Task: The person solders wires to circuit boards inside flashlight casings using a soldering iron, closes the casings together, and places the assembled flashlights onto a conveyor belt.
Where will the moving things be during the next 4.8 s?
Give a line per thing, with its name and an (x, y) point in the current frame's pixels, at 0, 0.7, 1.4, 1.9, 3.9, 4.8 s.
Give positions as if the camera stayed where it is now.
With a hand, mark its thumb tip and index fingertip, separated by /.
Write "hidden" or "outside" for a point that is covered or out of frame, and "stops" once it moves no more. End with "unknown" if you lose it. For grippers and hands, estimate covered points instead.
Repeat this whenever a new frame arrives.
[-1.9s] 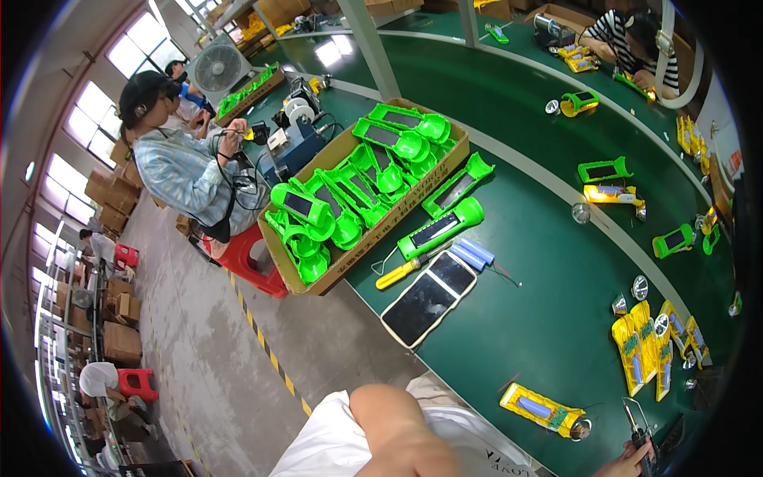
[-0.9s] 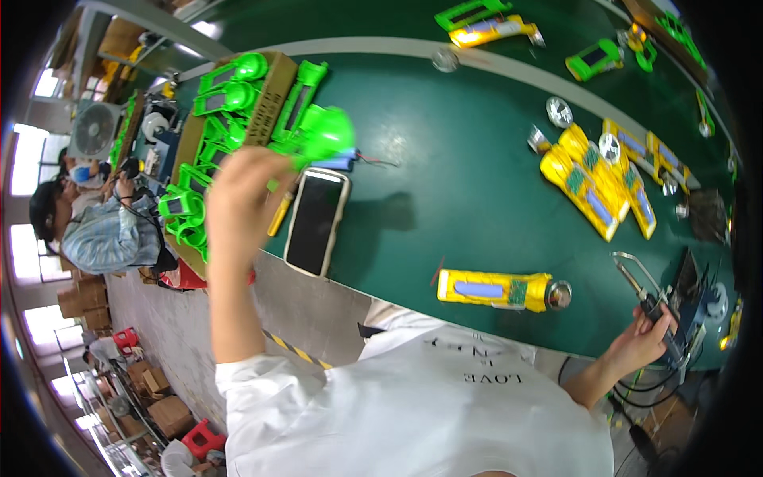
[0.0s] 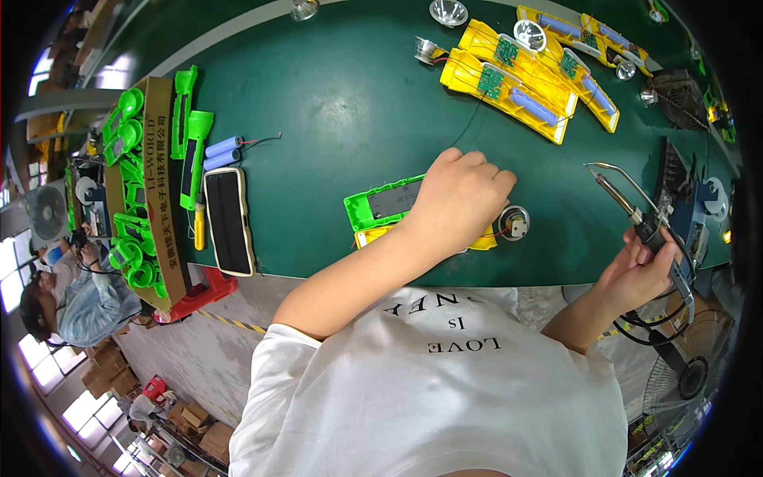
soldering iron: (650, 235) (630, 234) (506, 211) (502, 207) (493, 200) (490, 199)
green flashlight casing half: (405, 199) (405, 199) (427, 192) (440, 184) stops
left hand: (499, 204)/(505, 187) (422, 228)/(421, 222) (363, 224)/(359, 219) (382, 217)/(378, 214) (385, 210)/(382, 209) unknown
right hand: (671, 250)/(660, 225) (658, 247)/(641, 220) (515, 205)/(517, 195) (488, 202)/(493, 192) (486, 194)/(491, 186) (486, 196)/(491, 186)

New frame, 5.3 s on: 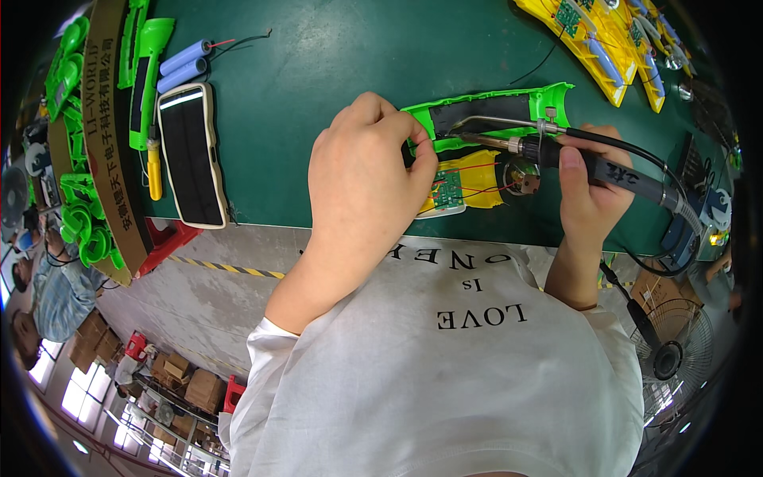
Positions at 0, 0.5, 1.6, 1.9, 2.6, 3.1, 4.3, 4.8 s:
soldering iron: (559, 153) (570, 154) (556, 156) (555, 158) (626, 179) (657, 205) (613, 178) (592, 167)
green flashlight casing half: (486, 117) hidden hidden (485, 121) (487, 120) (496, 118) (449, 104) (451, 104)
right hand: (555, 149)/(563, 138) (575, 147)/(582, 139) (550, 150)/(559, 140) (550, 153)/(558, 142) (636, 178)/(639, 169) (671, 208)/(671, 201) (615, 183)/(622, 165) (581, 163)/(587, 150)

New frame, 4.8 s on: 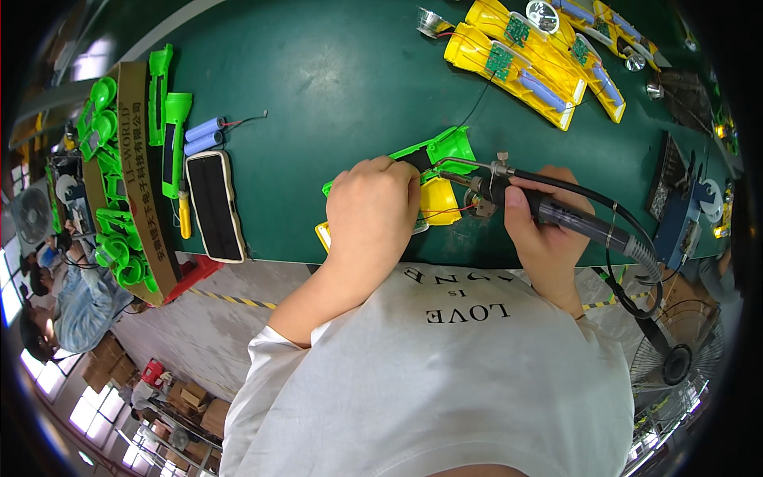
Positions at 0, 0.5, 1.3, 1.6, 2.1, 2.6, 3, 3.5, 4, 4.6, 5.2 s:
soldering iron: (515, 197) (505, 188) (503, 191) (500, 186) (501, 185) (501, 187) (538, 191) (518, 194) (526, 186) (588, 206) (591, 263)
green flashlight casing half: (405, 160) (405, 160) (405, 163) (404, 159) (405, 157) (405, 157) (406, 155) (408, 157) (406, 156) (405, 174) (393, 208)
yellow casing half with circuit board: (429, 207) (429, 207) (429, 207) (429, 207) (429, 207) (429, 207) (429, 207) (429, 207) (429, 207) (429, 207) (405, 234)
left hand: (407, 183)/(408, 179) (406, 181)/(405, 177) (406, 185)/(405, 182) (406, 181)/(404, 179) (405, 179)/(403, 178) (405, 180)/(402, 179) (404, 178)/(402, 176) (406, 179)/(404, 176) (407, 178)/(404, 176) (382, 184)/(383, 160) (391, 230)/(392, 191)
right hand: (504, 196)/(510, 183) (490, 183)/(499, 175) (489, 187)/(497, 178) (486, 182)/(496, 174) (486, 183)/(496, 174) (486, 184)/(496, 175) (531, 186)/(543, 178) (508, 188)/(518, 180) (520, 182)/(530, 175) (594, 204)/(602, 196) (596, 260)/(601, 258)

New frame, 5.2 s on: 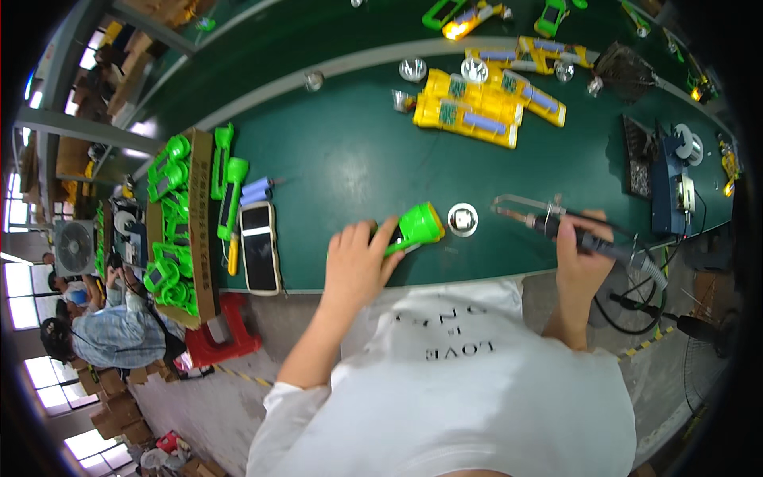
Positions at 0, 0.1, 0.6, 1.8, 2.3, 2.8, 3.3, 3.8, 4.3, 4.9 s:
soldering iron: (560, 229) (565, 237) (603, 210) (602, 174) (592, 155) (594, 154) (594, 151) (591, 152) (564, 158) (521, 184)
green flashlight casing half: (396, 235) (399, 234) (353, 81) (353, 24) stops
yellow casing half with circuit board: (403, 246) (406, 247) (360, 88) (359, 31) stops
yellow casing half with circuit board: (465, 119) (465, 119) (465, 119) (476, 134) (461, 153) (442, 178) (442, 178) (425, 193) (386, 219) (386, 219)
yellow casing half with circuit board: (473, 95) (473, 95) (473, 95) (485, 100) (464, 120) (439, 145) stops
left hand: (398, 255)/(393, 220) (401, 259)/(396, 220) (360, 98)/(350, 62) (484, 160)/(480, 102) (466, 167)/(460, 130) (433, 193)/(434, 161) (433, 193)/(433, 160) (415, 204)/(422, 176) (349, 248)/(333, 228) (369, 276)/(344, 278)
right hand: (563, 225)/(568, 221) (562, 232)/(567, 229) (608, 210)/(608, 207) (610, 168)/(603, 168) (599, 148)/(592, 153) (599, 149)/(592, 151) (597, 145)/(590, 146) (596, 145)/(590, 147) (580, 154)/(577, 161) (554, 158)/(549, 167)

